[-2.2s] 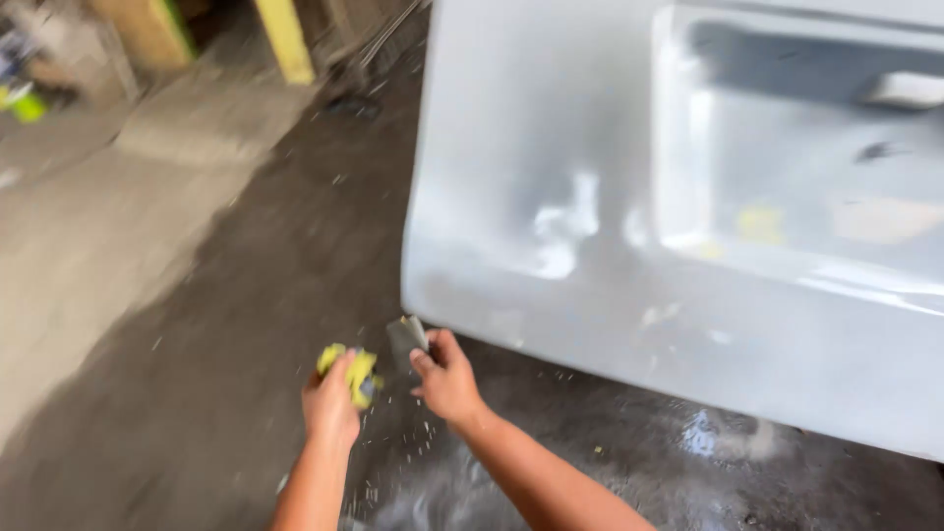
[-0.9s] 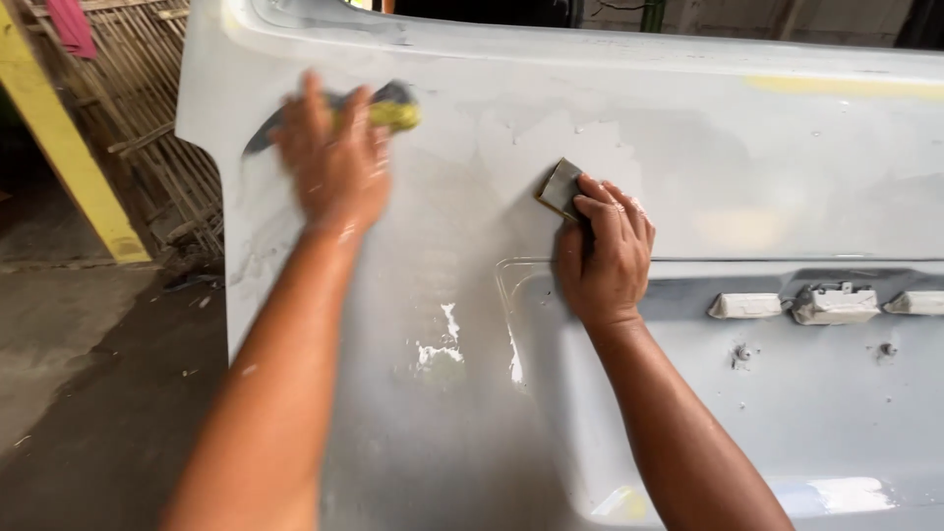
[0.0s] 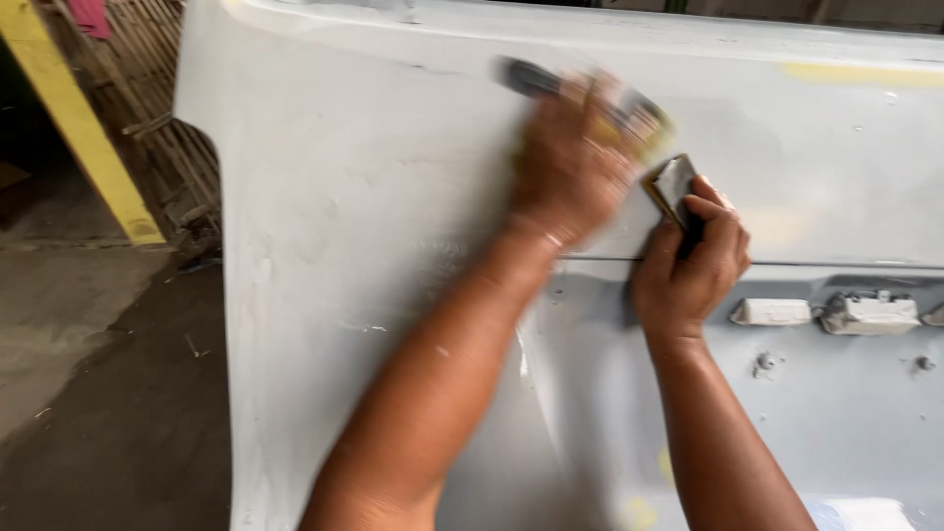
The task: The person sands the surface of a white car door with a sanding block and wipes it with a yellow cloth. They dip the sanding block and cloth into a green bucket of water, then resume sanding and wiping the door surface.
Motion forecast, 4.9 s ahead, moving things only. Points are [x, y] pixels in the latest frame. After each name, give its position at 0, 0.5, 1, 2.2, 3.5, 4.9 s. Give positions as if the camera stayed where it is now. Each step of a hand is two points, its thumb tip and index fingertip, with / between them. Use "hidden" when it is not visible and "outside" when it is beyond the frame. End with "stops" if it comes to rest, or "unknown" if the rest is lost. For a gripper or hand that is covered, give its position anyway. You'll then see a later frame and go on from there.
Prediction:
yellow and gray cloth: [605, 115] [224, 38] [466, 236] [814, 138] [831, 154] [832, 183]
dark sanding block: [676, 192] [665, 194] [602, 178] outside [931, 90] [893, 123]
left hand: [597, 125]/[581, 70] [257, 64]/[226, 29] [466, 247]/[472, 206] [845, 174]/[876, 133] [883, 198]/[933, 102] [597, 291]/[523, 212]
right hand: [675, 227]/[686, 205] [669, 233]/[676, 209] [609, 208]/[616, 185] outside [938, 122]/[940, 93] [897, 163]/[901, 135]

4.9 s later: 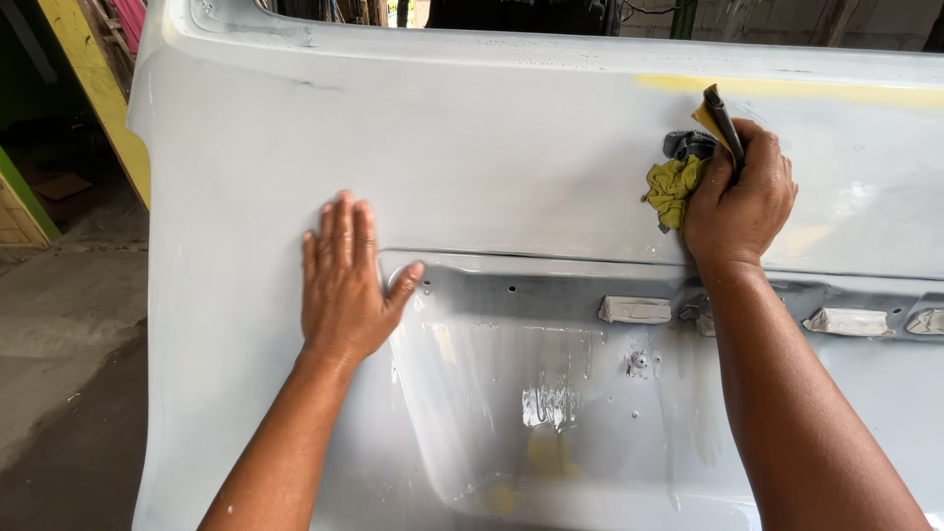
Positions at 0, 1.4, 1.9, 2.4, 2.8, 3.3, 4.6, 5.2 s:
yellow and gray cloth: [676, 180] [726, 170] [678, 194] [511, 227] [496, 237] [470, 236] [578, 71] [817, 59]
dark sanding block: [720, 124] [765, 117] [713, 140] [529, 173] [514, 184] [484, 185] [895, 96] outside
left hand: [441, 274]/[381, 205] [590, 188]/[570, 119] [354, 215]/[309, 173] [244, 254]/[216, 197] [275, 424]/[254, 353] [378, 336]/[361, 263] [626, 122]/[580, 41] [802, 121]/[812, 42]
right hand: [728, 161]/[727, 135] [773, 143]/[778, 119] [719, 177]/[720, 150] [545, 209]/[541, 183] [534, 226]/[527, 194] [499, 218]/[498, 184] [891, 121]/[906, 94] outside

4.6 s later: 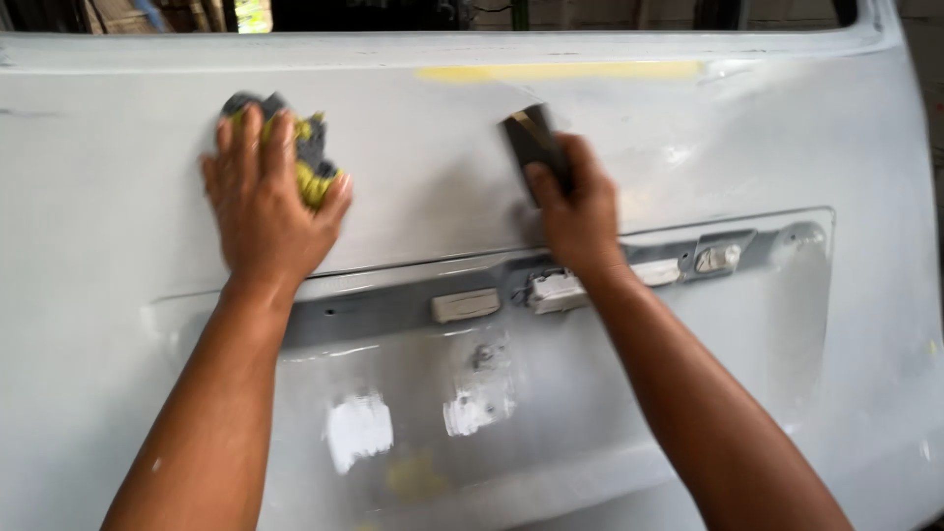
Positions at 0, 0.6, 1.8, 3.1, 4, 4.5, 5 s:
yellow and gray cloth: [292, 142] [494, 118] [306, 141] [274, 179] [272, 175] [280, 173] [271, 176]
dark sanding block: [535, 148] [609, 130] [576, 70] [493, 109] [398, 114] [366, 88] [371, 86]
left hand: [352, 182]/[289, 115] [499, 165]/[488, 106] [329, 183]/[287, 128] [308, 207]/[251, 156] [298, 209]/[251, 156] [312, 207]/[264, 154] [304, 207]/[253, 155]
right hand: [536, 167]/[544, 144] [612, 144]/[638, 118] [556, 97]/[547, 63] [521, 138]/[496, 99] [388, 172]/[411, 106] [367, 143]/[394, 79] [374, 135]/[377, 78]

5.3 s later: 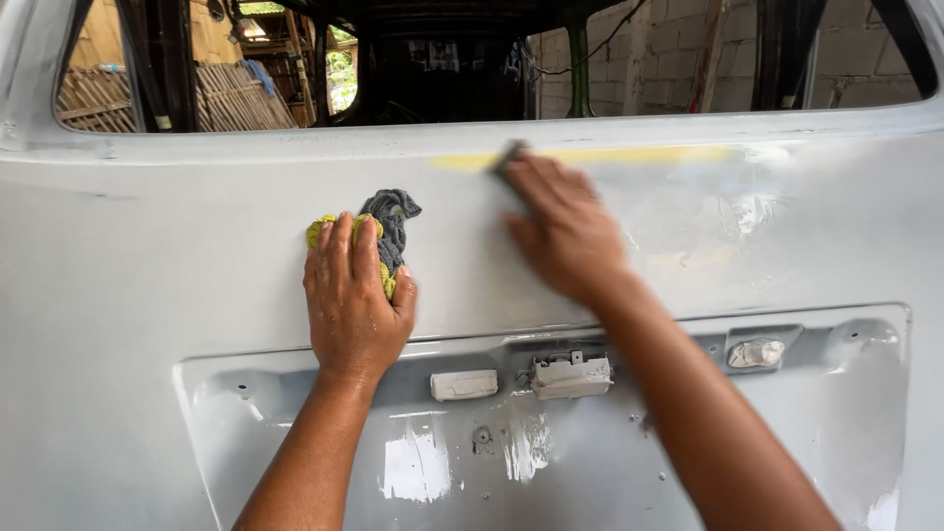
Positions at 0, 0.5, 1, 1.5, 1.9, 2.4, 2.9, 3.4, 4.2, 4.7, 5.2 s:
yellow and gray cloth: [378, 233] [372, 235] [377, 240] [379, 237] [372, 240] [380, 237] [377, 237] [368, 241] [467, 166] [729, 157] [369, 248]
dark sanding block: [515, 164] [438, 165] [402, 152] [456, 164] [651, 165] [433, 170] [483, 141] [752, 152] [755, 198] [793, 213] [809, 201]
left hand: [400, 270]/[363, 221] [398, 273]/[360, 221] [405, 274]/[368, 222] [402, 271]/[365, 221] [394, 278]/[360, 226] [403, 275]/[367, 226] [400, 273]/[363, 223] [396, 277]/[358, 226] [503, 192]/[468, 148] [750, 206]/[747, 158] [407, 272]/[369, 238]
right hand: [512, 218]/[518, 165] [440, 218]/[451, 159] [384, 212]/[409, 149] [434, 221]/[454, 158] [623, 201]/[633, 157] [429, 228]/[446, 166] [464, 192]/[483, 141] [703, 163]/[734, 133] [752, 222]/[759, 192] [776, 237]/[798, 203] [755, 242]/[790, 190]

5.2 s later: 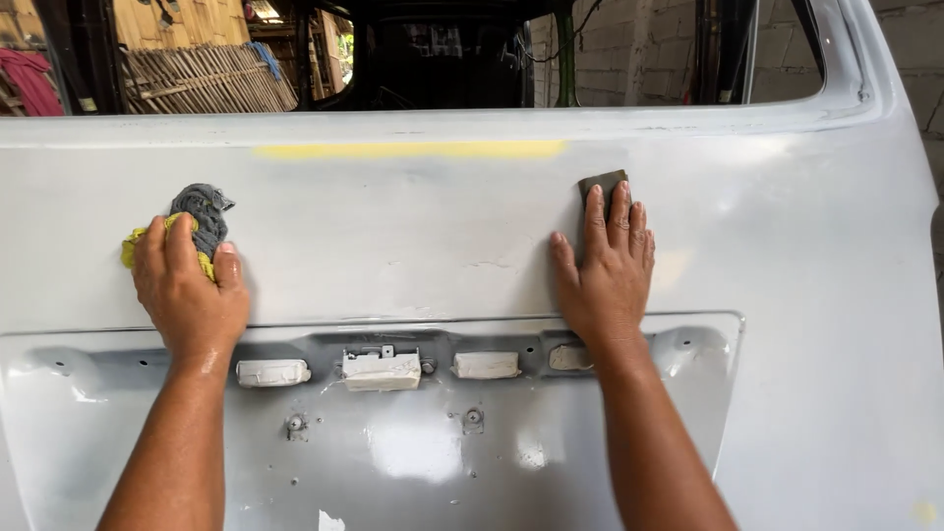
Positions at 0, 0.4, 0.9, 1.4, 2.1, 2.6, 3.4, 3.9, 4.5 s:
yellow and gray cloth: [189, 227] [213, 222] [211, 226] [207, 228] [212, 234] [214, 230] [217, 229] [228, 230] [238, 225]
dark sanding block: [603, 198] [355, 236] [315, 182] [498, 221] [396, 247] [622, 272] [562, 265] [563, 270] [575, 247]
left hand: [232, 250]/[191, 219] [252, 246]/[218, 214] [244, 254]/[207, 218] [242, 255]/[205, 219] [239, 260]/[205, 223] [240, 261]/[210, 225] [246, 262]/[214, 224] [254, 260]/[226, 226] [259, 262]/[233, 230]
right hand: [554, 235]/[591, 187] [356, 303]/[366, 234] [310, 243]/[330, 181] [442, 264]/[474, 221] [361, 304]/[385, 249] [562, 283]/[605, 253] [506, 289]/[545, 254] [527, 314]/[558, 270] [532, 294]/[567, 245]

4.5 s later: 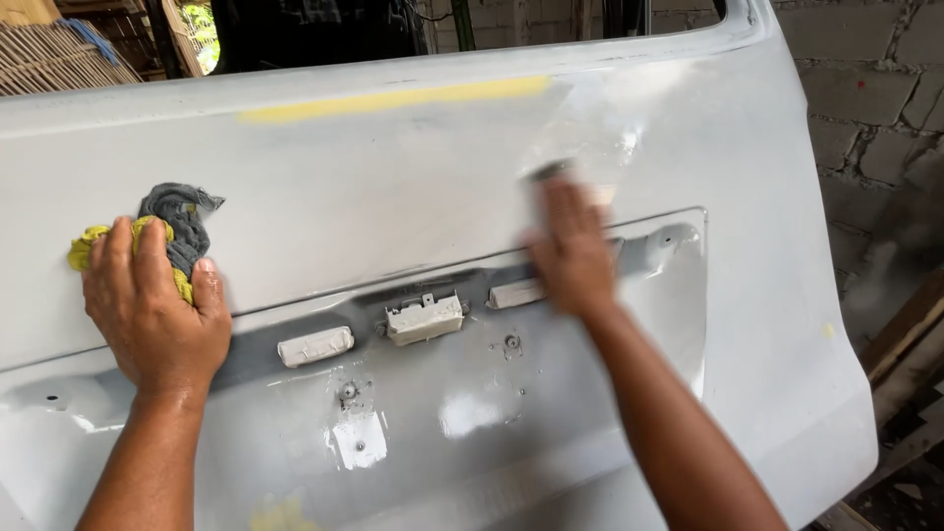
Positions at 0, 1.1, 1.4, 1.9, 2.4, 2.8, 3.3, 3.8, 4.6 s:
yellow and gray cloth: [162, 233] [222, 229] [460, 109] [366, 213] [590, 210] [250, 267] [388, 179] [632, 103] [377, 206]
dark sanding block: [555, 183] [592, 106] [636, 111] [645, 118] [628, 128] [643, 125] [657, 121] [678, 131] [648, 110]
left hand: [201, 274]/[157, 241] [266, 240]/[219, 215] [483, 139]/[469, 105] [391, 242]/[371, 215] [607, 243]/[597, 210] [277, 285]/[247, 262] [425, 204]/[388, 172] [649, 126]/[635, 96] [405, 230]/[375, 205]
right hand: [524, 238]/[544, 184] [565, 167]/[574, 112] [618, 151]/[629, 106] [638, 149]/[637, 116] [631, 155]/[628, 124] [643, 156]/[642, 126] [653, 155]/[654, 125] [674, 163]/[675, 132] [633, 164]/[640, 114]

